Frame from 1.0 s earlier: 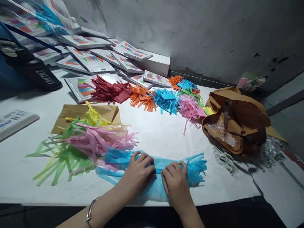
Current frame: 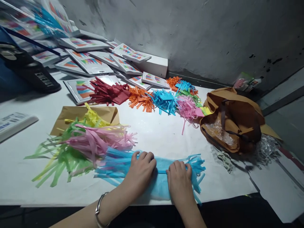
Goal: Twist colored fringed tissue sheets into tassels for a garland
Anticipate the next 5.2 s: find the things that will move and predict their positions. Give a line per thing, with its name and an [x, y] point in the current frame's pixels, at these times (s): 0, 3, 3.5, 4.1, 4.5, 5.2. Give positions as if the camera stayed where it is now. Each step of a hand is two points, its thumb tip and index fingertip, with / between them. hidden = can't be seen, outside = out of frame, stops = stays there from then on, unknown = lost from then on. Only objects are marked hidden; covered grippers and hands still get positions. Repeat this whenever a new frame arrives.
blue fringed tissue sheet: [161, 171] hidden hidden [199, 189] [183, 199] [170, 207]
left hand: [152, 166]/[154, 168] [220, 128]/[218, 127] [222, 125]/[219, 124] [223, 179]/[211, 177] [196, 188]/[190, 185] [171, 198]/[172, 196]

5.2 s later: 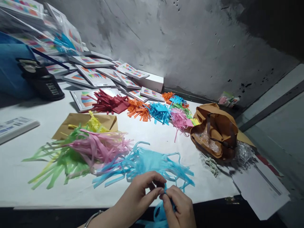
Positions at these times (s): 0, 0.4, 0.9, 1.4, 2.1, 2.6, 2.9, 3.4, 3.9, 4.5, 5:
blue fringed tissue sheet: [162, 208] [158, 211] [153, 197] [127, 176] [96, 146] stops
blue fringed tissue sheet: [150, 163] [150, 163] [150, 163] [150, 163] [151, 175] [150, 173] [152, 172] [144, 173] [150, 173] [150, 172] [149, 171]
left hand: [163, 190]/[165, 189] [155, 190]/[160, 187] [142, 197]/[149, 197] [99, 158]/[105, 155] [145, 189]/[149, 192] [139, 167]/[139, 170] [139, 166]/[139, 168] [119, 168]/[131, 166] [140, 182]/[149, 180] [140, 164]/[139, 169] [138, 170]/[143, 168]
right hand: [167, 196]/[161, 204] [160, 197]/[155, 196] unknown

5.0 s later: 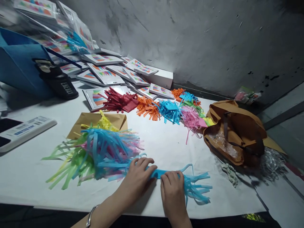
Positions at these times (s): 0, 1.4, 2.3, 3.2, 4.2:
blue fringed tissue sheet: [160, 174] [158, 186] [159, 191] [157, 209] hidden
left hand: [149, 173]/[154, 171] [150, 184]/[153, 189] [151, 185]/[152, 190] [151, 206]/[156, 204] unknown
right hand: [164, 179]/[159, 180] [171, 184]/[163, 186] [170, 194]/[165, 198] [165, 198]/[157, 202] unknown

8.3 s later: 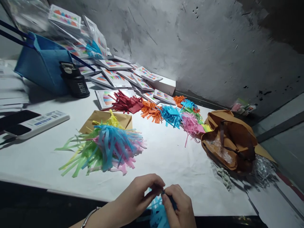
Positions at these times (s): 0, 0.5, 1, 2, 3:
blue fringed tissue sheet: [160, 208] [160, 207] [157, 210] [154, 199] hidden
left hand: [158, 190]/[163, 190] [159, 188]/[165, 186] [158, 185]/[166, 186] [150, 182]/[157, 186] [190, 155]/[195, 155]
right hand: [166, 195]/[162, 201] [169, 193]/[164, 198] [168, 192]/[162, 191] [160, 191]/[155, 190] [228, 170]/[222, 176]

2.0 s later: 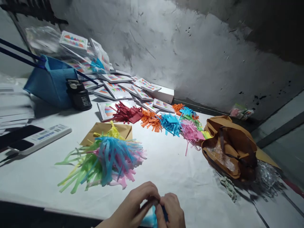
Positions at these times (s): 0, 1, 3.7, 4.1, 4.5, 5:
blue fringed tissue sheet: [156, 215] hidden [115, 144] stops
left hand: [151, 195]/[158, 198] [192, 164]/[196, 164] [142, 125]/[142, 126] [132, 117]/[132, 119] [145, 121]/[143, 122] [152, 122]/[152, 120]
right hand: [161, 204]/[156, 204] [232, 179]/[226, 185] [169, 138]/[168, 140] unknown

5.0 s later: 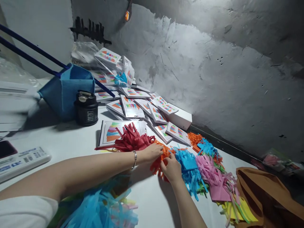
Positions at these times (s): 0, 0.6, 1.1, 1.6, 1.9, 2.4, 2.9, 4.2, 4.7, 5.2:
orange fringed tissue sheet: [162, 158] [163, 160] [166, 158] [187, 153] [225, 171] outside hidden outside outside outside
left hand: [163, 158]/[164, 154] [166, 161]/[166, 158] [168, 160]/[166, 158] [161, 134]/[161, 131] [164, 132]/[164, 128] outside unknown
right hand: [163, 160]/[164, 163] [165, 157]/[168, 161] [173, 154]/[172, 157] [214, 156]/[215, 155] [251, 172]/[253, 176] outside unknown

